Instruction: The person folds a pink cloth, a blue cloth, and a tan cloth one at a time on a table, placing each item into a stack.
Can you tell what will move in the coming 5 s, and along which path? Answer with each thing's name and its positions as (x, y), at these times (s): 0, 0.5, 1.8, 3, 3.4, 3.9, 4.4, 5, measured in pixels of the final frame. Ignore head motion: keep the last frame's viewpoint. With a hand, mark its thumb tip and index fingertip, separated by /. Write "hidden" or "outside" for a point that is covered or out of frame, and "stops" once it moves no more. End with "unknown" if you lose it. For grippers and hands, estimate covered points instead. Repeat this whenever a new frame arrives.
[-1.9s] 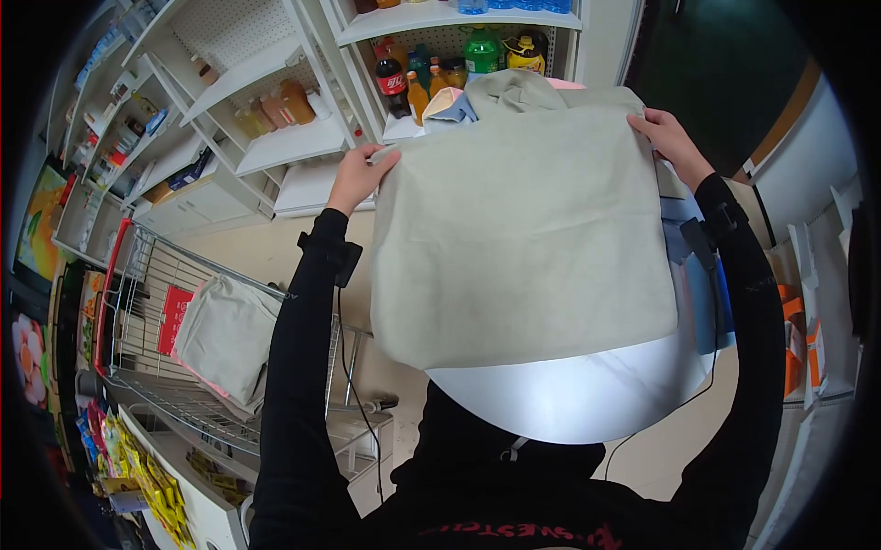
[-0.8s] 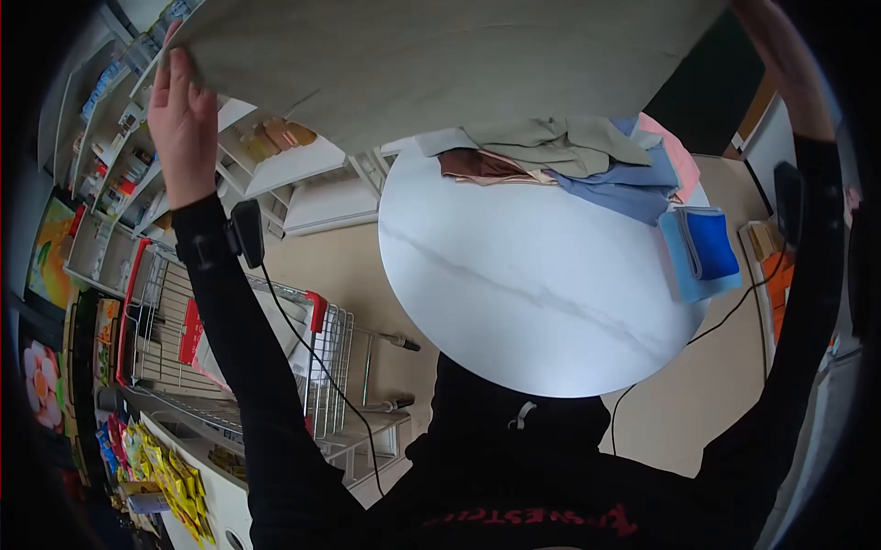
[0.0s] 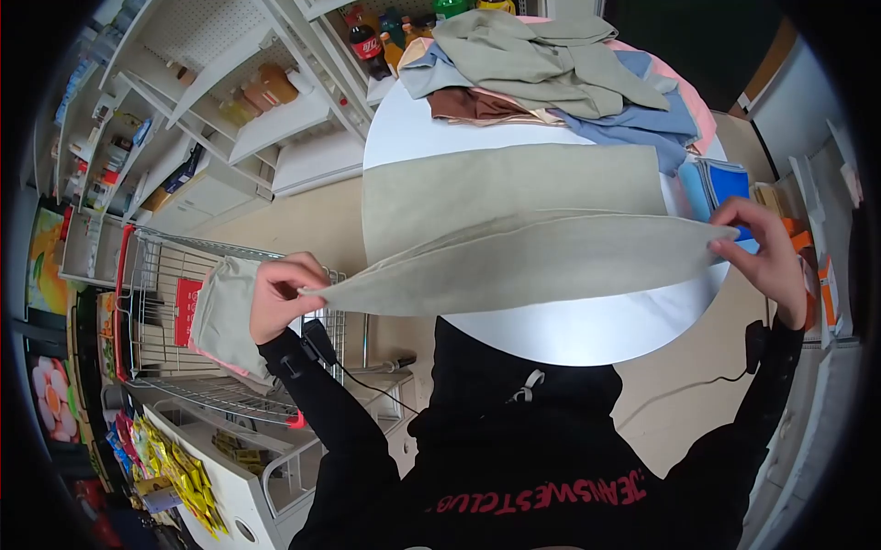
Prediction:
tan cloth: (520, 241) (510, 259) (522, 262) (495, 258) (481, 229) (480, 220) (584, 213) (564, 224)
left hand: (324, 303)/(323, 289) (289, 279)/(291, 268) (340, 268)/(338, 250) (379, 283)/(385, 273) (346, 237)/(347, 232) (309, 200)/(301, 191) (601, 292)/(617, 210) (469, 279)/(493, 246)
right hand: (713, 259)/(720, 254) (743, 245)/(739, 228) (700, 205)/(701, 183) (616, 288)/(601, 236) (610, 279)/(593, 229) (631, 182)/(615, 161) (616, 146)/(594, 153) (611, 182)/(601, 143)

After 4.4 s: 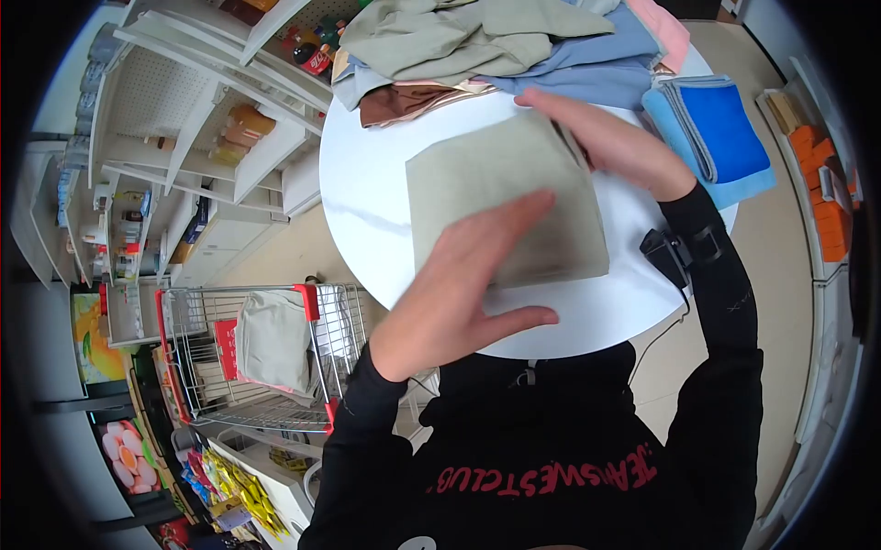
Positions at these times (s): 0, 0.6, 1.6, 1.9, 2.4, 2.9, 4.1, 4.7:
tan cloth: (504, 199) (506, 207) (499, 210) (504, 212) (497, 205) (502, 204) (499, 211) (517, 235)
left hand: (532, 292)/(529, 192) (420, 287)/(433, 251) (416, 278)/(427, 243) (414, 293)/(418, 278) (412, 286)/(420, 273) (418, 287)/(422, 280) (548, 321)/(568, 252) (490, 295)/(488, 247)
right hand: (533, 103)/(522, 115) (551, 143)/(533, 99) (548, 145)/(523, 106) (548, 146)/(524, 109) (548, 143)/(523, 111) (561, 138)/(532, 120) (566, 158)/(539, 130) (600, 222)/(577, 180)

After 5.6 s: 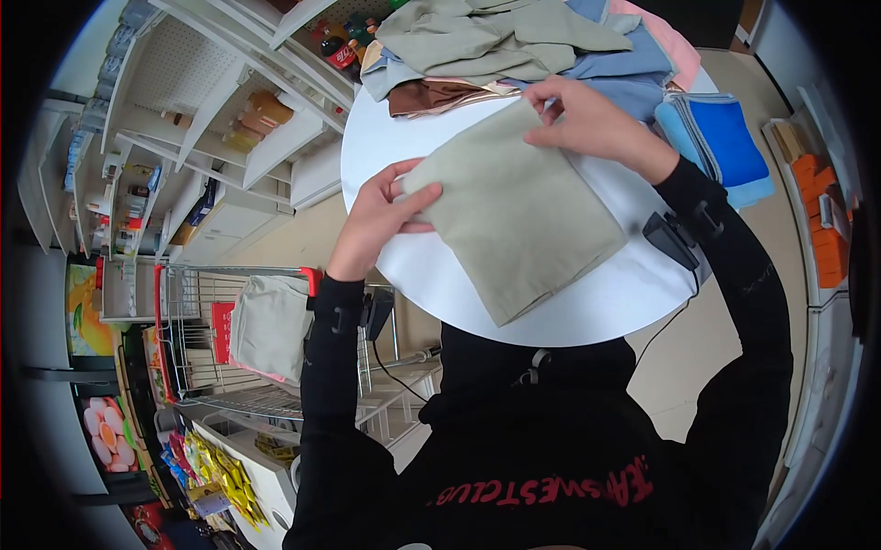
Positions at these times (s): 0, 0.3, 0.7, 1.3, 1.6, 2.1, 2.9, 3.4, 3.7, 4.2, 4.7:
tan cloth: (512, 209) (508, 203) (506, 189) (512, 194) (525, 226) (526, 233) (514, 199) stops
left hand: (439, 190)/(430, 167) (432, 175)/(420, 154) (454, 180)/(442, 154) (446, 212)/(446, 179) (450, 228)/(467, 214) (443, 237)/(458, 214) (429, 160)/(425, 160) (428, 157)/(422, 146) (439, 159)/(436, 139) (428, 155)/(432, 140) (414, 143)/(427, 142)
right hand: (532, 147)/(521, 106) (527, 168)/(516, 133) (545, 168)/(532, 135) (567, 182)/(547, 156) (568, 180)/(544, 162) (588, 180)/(552, 165) (554, 147)/(552, 119) (556, 149)/(543, 118) stops

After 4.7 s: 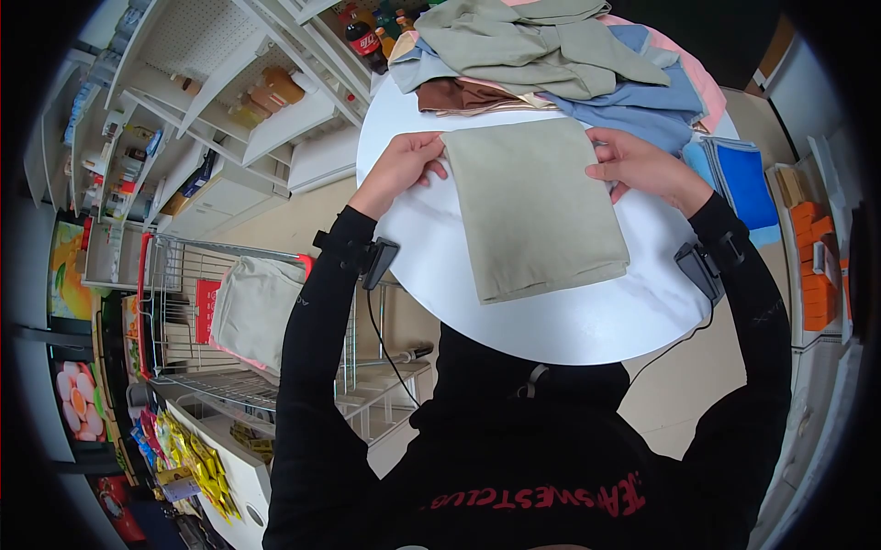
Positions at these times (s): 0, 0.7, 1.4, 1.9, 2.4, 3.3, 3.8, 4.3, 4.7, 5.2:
tan cloth: (534, 209) (538, 206) (552, 226) (555, 255) (554, 258) (559, 262) (546, 262) (551, 242) (514, 227) (408, 173)
left hand: (444, 142)/(455, 143) (482, 174)/(466, 150) (473, 232)/(477, 217) (462, 242)/(489, 237) (537, 275)/(542, 214) (489, 287)/(469, 222) (492, 291)/(478, 234) (492, 267)/(478, 222) (457, 242)/(439, 197) (360, 153)/(354, 132)
right hand: (588, 171)/(576, 142) (583, 174)/(572, 143) (603, 212)/(597, 197) (626, 208)/(605, 218) (583, 255)/(561, 206) (612, 266)/(615, 200) (601, 272)/(607, 191) (597, 235)/(598, 184) (579, 218)/(578, 163) (552, 144)/(533, 109)

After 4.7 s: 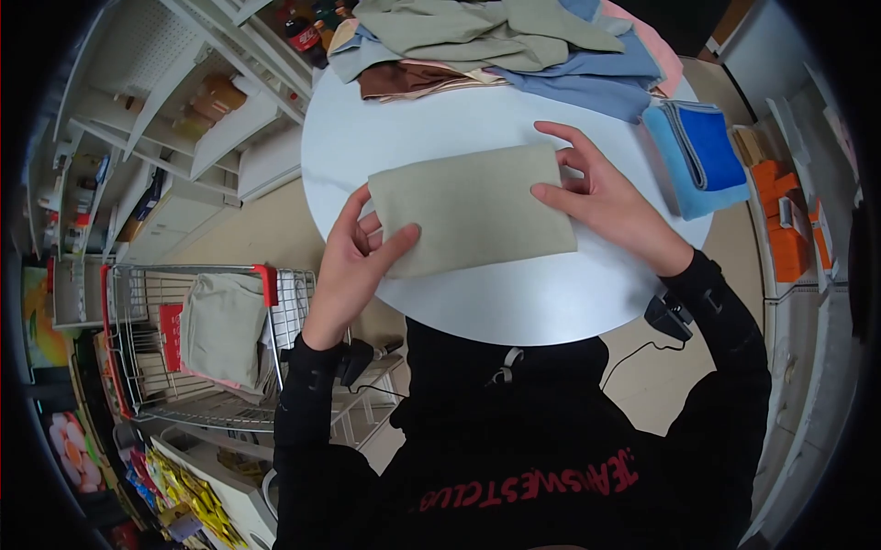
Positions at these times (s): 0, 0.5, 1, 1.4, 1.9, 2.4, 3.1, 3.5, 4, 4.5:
tan cloth: (472, 209) (356, 166) (337, 151) (337, 143) (332, 161) stops
tan cloth: (479, 32) (479, 32) (479, 32) (479, 32) (479, 32) (480, 21) (464, 65) (478, 73) (383, 40) outside
left hand: (413, 232)/(389, 187) (303, 150)/(296, 129) (323, 113)/(314, 90) (394, 184)/(349, 132) (399, 60)/(381, 12) outside (357, 43)/(350, 7) (463, 5)/outside unknown
right hand: (541, 193)/(534, 136) (505, 117)/(483, 83) (518, 110)/(487, 98) (508, 136)/(479, 128) (514, 136)/(481, 126) (518, 107)/(498, 79) (596, 32)/(587, 12) (598, 59)/outside outside unknown

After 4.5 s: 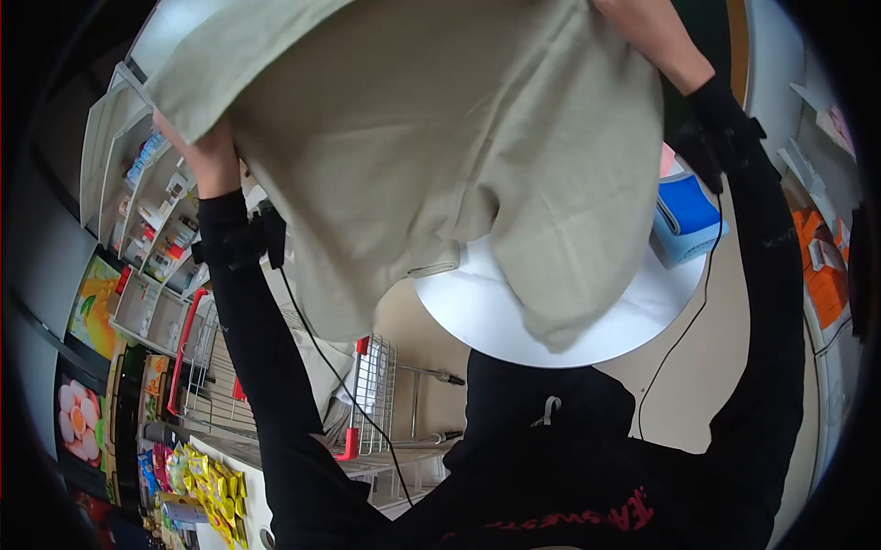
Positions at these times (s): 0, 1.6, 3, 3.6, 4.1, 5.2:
tan cloth: (440, 137) (457, 33) (541, 302) (542, 315) (553, 309) (545, 299)
left hand: (219, 76)/(207, 59) (139, 30)/(142, 5) (356, 324)/(362, 331) (449, 219)/(465, 216) (472, 206)/(473, 191) (426, 186)/(423, 192)

